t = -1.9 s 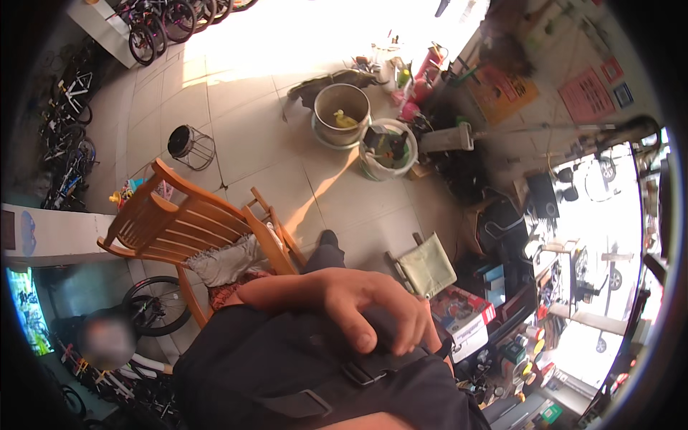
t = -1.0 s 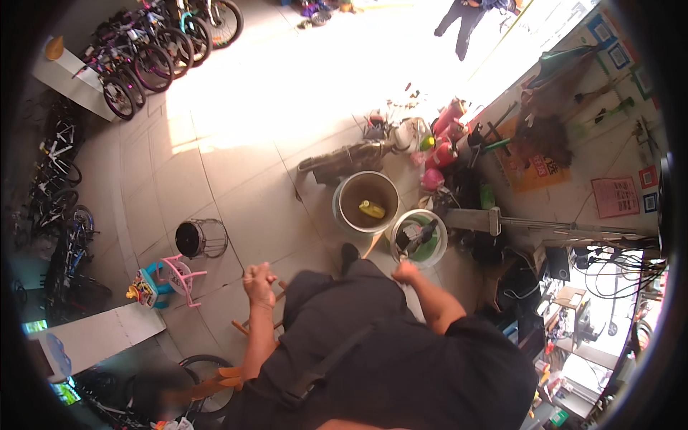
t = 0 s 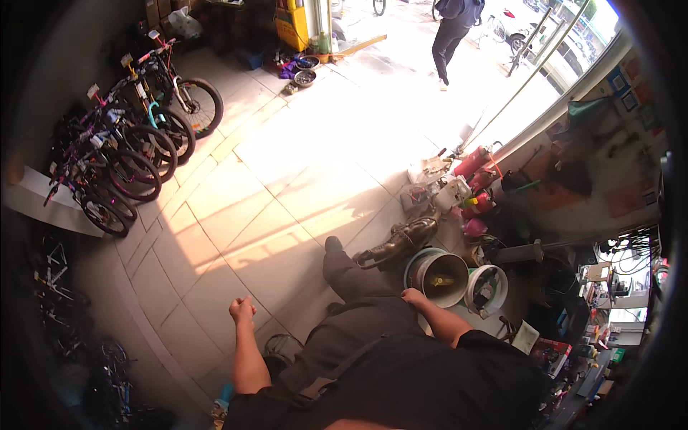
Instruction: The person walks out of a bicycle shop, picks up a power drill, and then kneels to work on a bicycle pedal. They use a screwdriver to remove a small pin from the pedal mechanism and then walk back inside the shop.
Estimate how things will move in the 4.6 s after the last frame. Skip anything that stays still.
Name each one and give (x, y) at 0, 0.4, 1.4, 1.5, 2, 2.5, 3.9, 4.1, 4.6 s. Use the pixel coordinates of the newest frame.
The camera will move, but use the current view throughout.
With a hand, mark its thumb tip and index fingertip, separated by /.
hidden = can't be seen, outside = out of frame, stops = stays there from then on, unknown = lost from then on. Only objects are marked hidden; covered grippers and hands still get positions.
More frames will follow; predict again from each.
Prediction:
white plastic tool caddy with tools: (449, 192) (449, 192) (449, 192) (449, 192) (449, 192) (443, 123) (466, 58) (466, 39) (464, 20)
left hand: (250, 298)/(245, 302) (271, 235)/(266, 238) (338, 45)/(335, 45) (357, 46)/(354, 47) (406, 60)/(403, 62) (409, 74)/(407, 74) outside/(399, 2) outside outside
right hand: (396, 300)/(400, 298) (380, 199)/(382, 204) (400, 105)/(398, 111) (412, 103)/(410, 108) (447, 99)/(445, 103) (440, 120)/(439, 126) (457, 57)/(460, 60) (461, 39)/(463, 41) (461, 20)/(463, 21)

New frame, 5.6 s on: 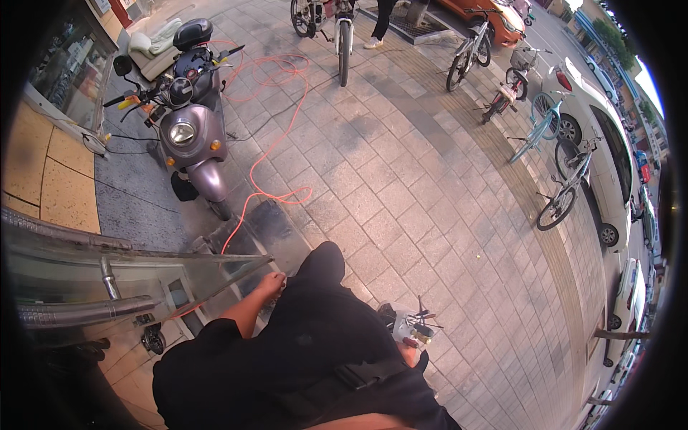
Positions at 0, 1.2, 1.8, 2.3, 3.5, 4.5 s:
white plastic tool caddy with tools: (412, 328) (356, 96) (334, 62) (337, 65) (266, 136) (253, 201)
left hand: (285, 275)/(285, 283) (266, 96)/(267, 101) (249, 72)/(252, 77) (299, 88)/(301, 88) (326, 156)/(329, 161) (301, 200)/(305, 202)
right hand: (395, 344)/(398, 346) (353, 90)/(359, 91) (334, 51)/(337, 53) (336, 52)/(336, 54) (263, 121)/(263, 122) (242, 186)/(240, 188)

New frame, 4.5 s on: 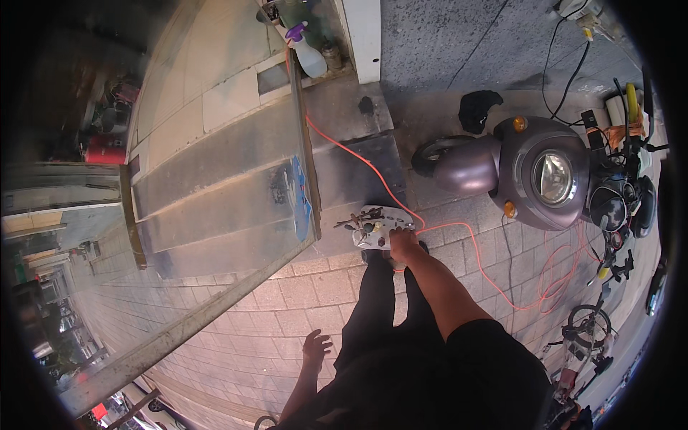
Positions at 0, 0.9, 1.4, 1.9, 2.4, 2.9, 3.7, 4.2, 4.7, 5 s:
white plastic tool caddy with tools: (380, 227) (394, 222) stops
grimy oil bottle with black nozzle: (332, 57) (332, 57) (332, 57) (338, 46) (361, 106) (471, 280) (519, 370) (538, 382) (560, 371) (568, 364)
left hand: (321, 337)/(321, 332) (373, 131)/(375, 136) (363, 31)/(362, 37) (352, 45)/(356, 48) (387, 117)/(389, 132) (474, 308)/(464, 312) (512, 390)/(505, 389) (531, 398)/(527, 399) (569, 368)/(566, 371) (582, 337)/(580, 340)
right hand: (394, 246)/(395, 238) outside unknown

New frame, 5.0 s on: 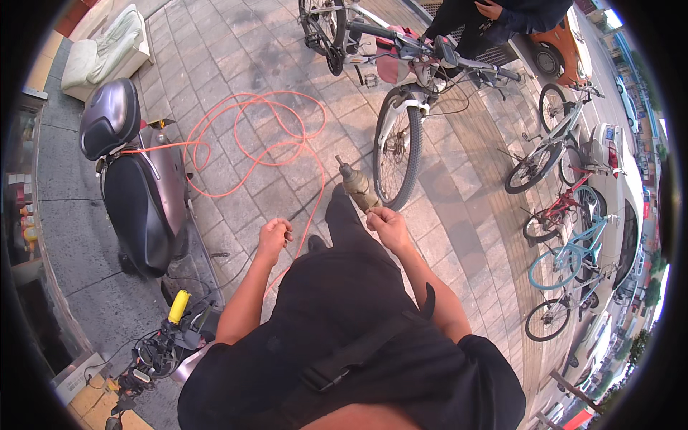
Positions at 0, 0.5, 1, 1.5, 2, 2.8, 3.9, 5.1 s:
grimy oil bottle with black nozzle: (359, 187) (339, 92) (338, 46) (332, 46) (337, 40) (335, 35) (335, 47) (335, 46)
left hand: (283, 229)/(289, 229) (245, 208)/(249, 212) (216, 65)/(218, 72) outside outside outside outside outside
right hand: (370, 216)/(367, 215) (354, 115)/(353, 119) (345, 61)/(345, 66) (329, 58)/(325, 61) (327, 44)/(325, 48) (327, 29)/(323, 32) (329, 41)/(325, 44) (330, 41)/(326, 44)

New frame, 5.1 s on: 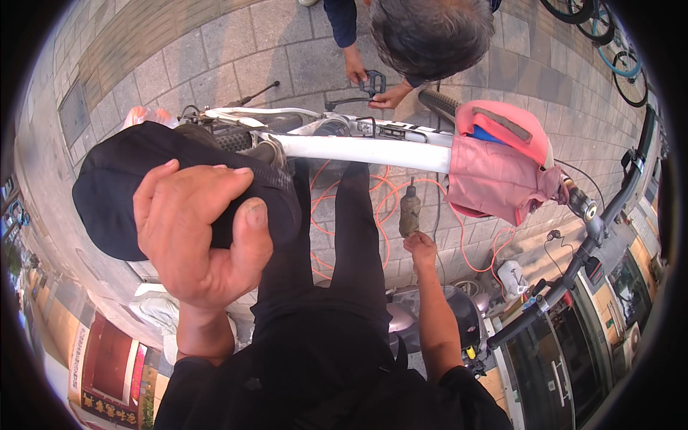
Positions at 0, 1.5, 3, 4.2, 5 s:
grimy oil bottle with black nozzle: (410, 213) (410, 216) (411, 219) (426, 237) (435, 247)
left hand: (254, 199)/(243, 177) (256, 202)/(247, 183) (253, 215)/(250, 200) (266, 258)/(263, 254) (282, 284)/(280, 274)
right hand: (414, 234)/(411, 233) (414, 237)/(411, 235) (414, 241)/(411, 239) (428, 258)/(425, 255) (436, 267)/(432, 264)

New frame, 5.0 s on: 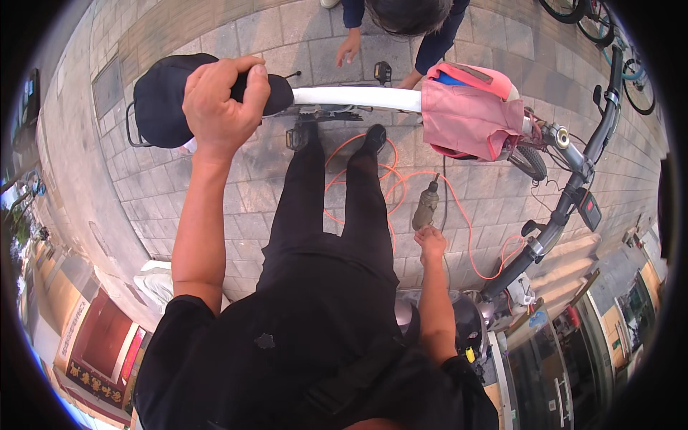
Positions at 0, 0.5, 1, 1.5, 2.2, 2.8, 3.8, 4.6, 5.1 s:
grimy oil bottle with black nozzle: (426, 207) (436, 230) (411, 278) (402, 303) (408, 314) (411, 319) (477, 316) (530, 305) (530, 314)
left hand: (257, 67)/(258, 64) (256, 83)/(255, 80) (229, 108)/(230, 99) (247, 131)/(244, 113) (330, 226)/(324, 196) (366, 279)/(366, 261) (481, 250)/(478, 249) (534, 264)/(532, 261) (572, 265)/(570, 260)
right hand: (426, 227)/(424, 226) (434, 249)/(432, 248) (402, 293)/(399, 290) (390, 313)/(387, 310) (398, 321)/(395, 319) (402, 326)/(400, 322) (469, 324)/(466, 322) (527, 310)/(525, 306) (531, 315)/(530, 312)

